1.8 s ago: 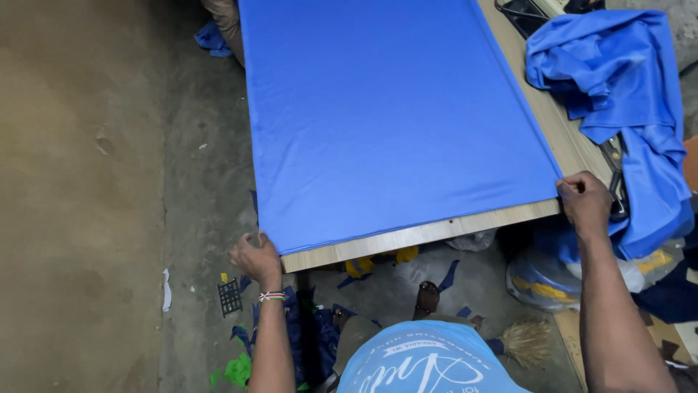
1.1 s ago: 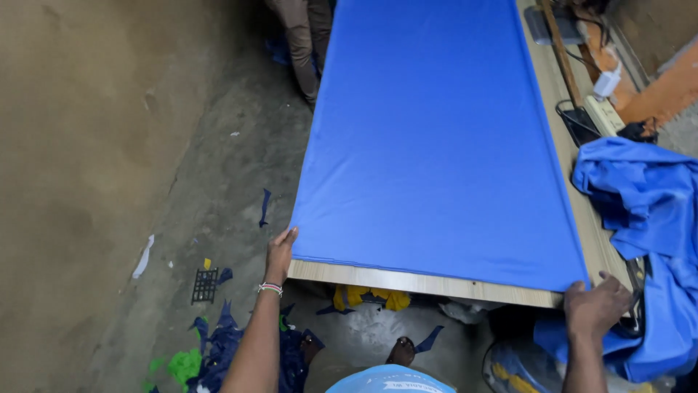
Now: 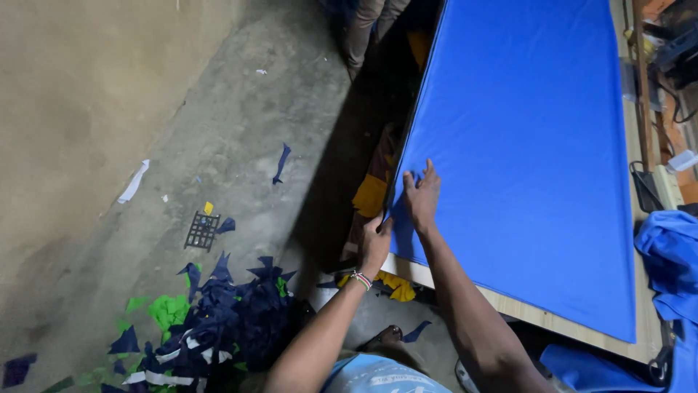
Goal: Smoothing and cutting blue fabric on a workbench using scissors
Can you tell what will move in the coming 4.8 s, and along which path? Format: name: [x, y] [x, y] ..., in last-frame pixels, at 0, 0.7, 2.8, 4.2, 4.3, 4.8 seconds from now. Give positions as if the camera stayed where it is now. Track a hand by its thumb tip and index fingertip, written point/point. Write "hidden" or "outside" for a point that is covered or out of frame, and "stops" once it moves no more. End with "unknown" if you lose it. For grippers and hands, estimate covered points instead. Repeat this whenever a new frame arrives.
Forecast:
blue fabric panel: [518, 158] [550, 152] [561, 153] [550, 166] [525, 186] [532, 174]
left hand: [394, 215]/[389, 208] [397, 214]/[386, 204] [404, 214]/[389, 202] [400, 214]/[385, 201] [393, 214]/[380, 204] [389, 214]/[375, 203]
right hand: [405, 173]/[428, 160] [405, 313]/[391, 312] unknown

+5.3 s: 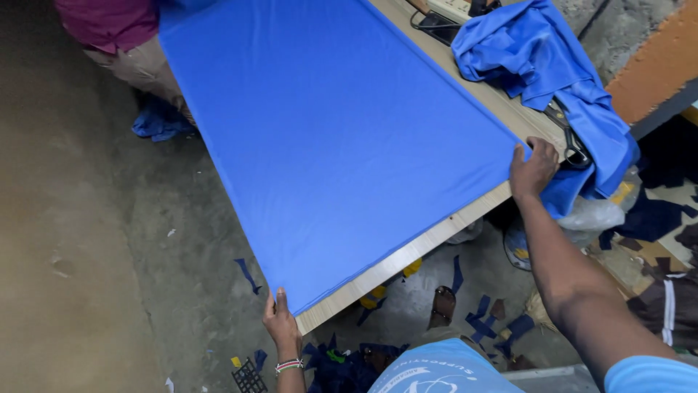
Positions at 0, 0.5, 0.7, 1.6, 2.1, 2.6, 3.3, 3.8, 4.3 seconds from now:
blue fabric panel: [333, 136] [328, 136] [332, 136] [323, 134] [327, 135] [321, 133] [317, 127] [311, 135] [299, 160]
left hand: [279, 291]/[268, 291] [279, 294]/[267, 290] [279, 292]/[269, 291] [276, 292]/[268, 292] [277, 292]/[269, 291] [275, 292]/[269, 288] [275, 290]/[269, 286] [276, 290]/[269, 284] [219, 310]/[228, 290]
right hand: [519, 146]/[528, 140] [520, 147]/[526, 143] [520, 147]/[526, 143] [519, 149]/[527, 144] [520, 149]/[528, 144] [520, 147]/[526, 143] [524, 150]/[524, 142] [519, 164]/[529, 154] unknown

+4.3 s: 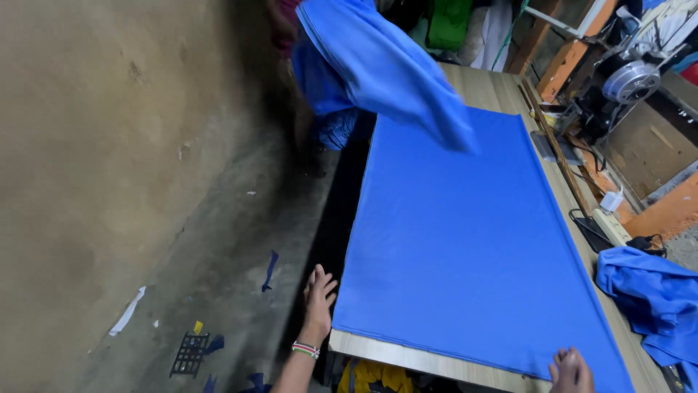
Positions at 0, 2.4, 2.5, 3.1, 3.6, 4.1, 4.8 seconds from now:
long blue fabric sheet: [371, 71] [247, 295] [257, 284] [268, 242] [292, 279] [274, 267] [284, 245]
left hand: [320, 272]/[322, 265] outside outside [255, 392]/outside [211, 368]/[218, 361] [149, 361]/[163, 357] [274, 339]/[274, 339]

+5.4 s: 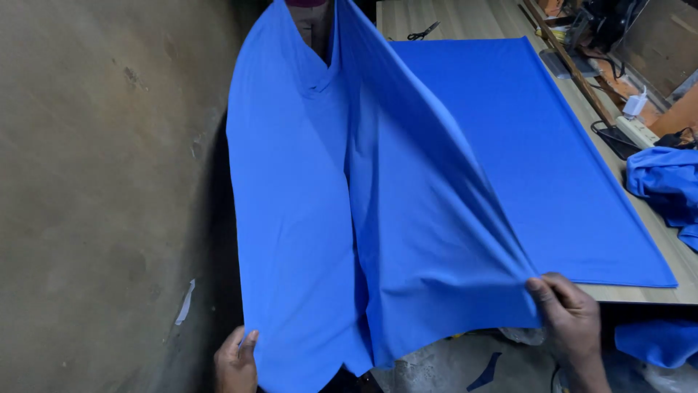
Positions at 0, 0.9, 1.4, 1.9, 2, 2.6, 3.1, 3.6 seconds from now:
long blue fabric sheet: [354, 202] [345, 180] [339, 170] [321, 178] [323, 179] [333, 197] [330, 194] [336, 197]
left hand: [255, 326]/[258, 342] [372, 304]/[375, 308] [368, 318]/[375, 324] [361, 315]/[370, 328] [360, 320]/[369, 333] [351, 334]/[363, 342] [345, 349]/[358, 359] [336, 359]/[347, 358]
right hand: [527, 282]/[525, 289] [382, 317]/[385, 322] [378, 334]/[381, 334] [374, 332]/[373, 331] [374, 335]/[368, 328] [363, 350]/[360, 348] [360, 363]/[363, 368] [357, 371]/[362, 376]

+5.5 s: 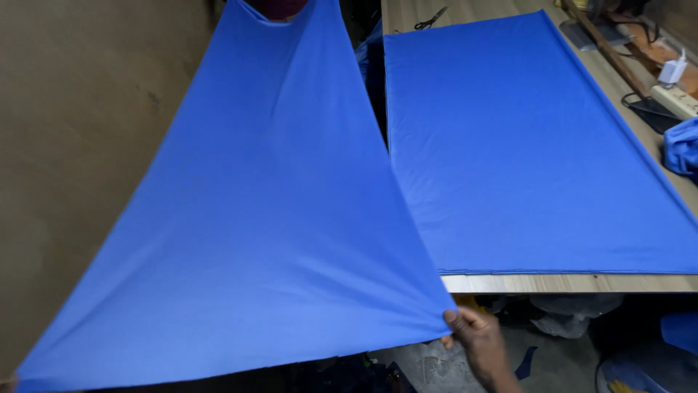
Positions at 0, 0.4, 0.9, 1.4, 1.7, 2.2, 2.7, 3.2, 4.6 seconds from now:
long blue fabric sheet: [267, 213] [393, 187] [455, 157] [500, 146] [514, 136] [508, 139] [507, 147] [509, 157] [513, 145]
left hand: [29, 359]/[52, 343] [246, 314]/[247, 315] [313, 281]/[314, 283] [360, 261]/[360, 262] [378, 259]/[379, 261] [397, 257]/[395, 259] [394, 260]/[391, 262] [399, 263]/[396, 263] [438, 224]/[418, 205]
right hand: [448, 313]/[445, 333] [591, 273]/[589, 279] [652, 253]/[649, 259] [695, 242]/[697, 260] outside outside outside outside outside

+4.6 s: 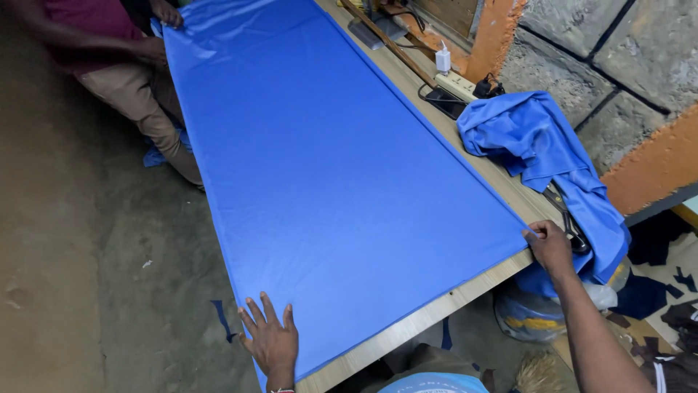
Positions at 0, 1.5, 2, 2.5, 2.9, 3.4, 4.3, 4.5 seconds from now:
long blue fabric sheet: [333, 186] [346, 132] [352, 84] [345, 90] [344, 85] [332, 115] [355, 130] [347, 167]
left hand: [290, 307]/[262, 294] [309, 233]/[303, 242] [414, 89]/[393, 80] [421, 86]/[404, 68] [420, 90]/[402, 76] [501, 106]/[489, 93] [378, 191]/[360, 179] [280, 307]/[258, 313]
right hand: [526, 232]/[531, 230] [484, 190]/[487, 167] [480, 189]/[482, 169] [476, 211]/[477, 190] [475, 208]/[477, 187] [472, 209]/[475, 187] [484, 202]/[486, 183] [486, 209]/[488, 193]

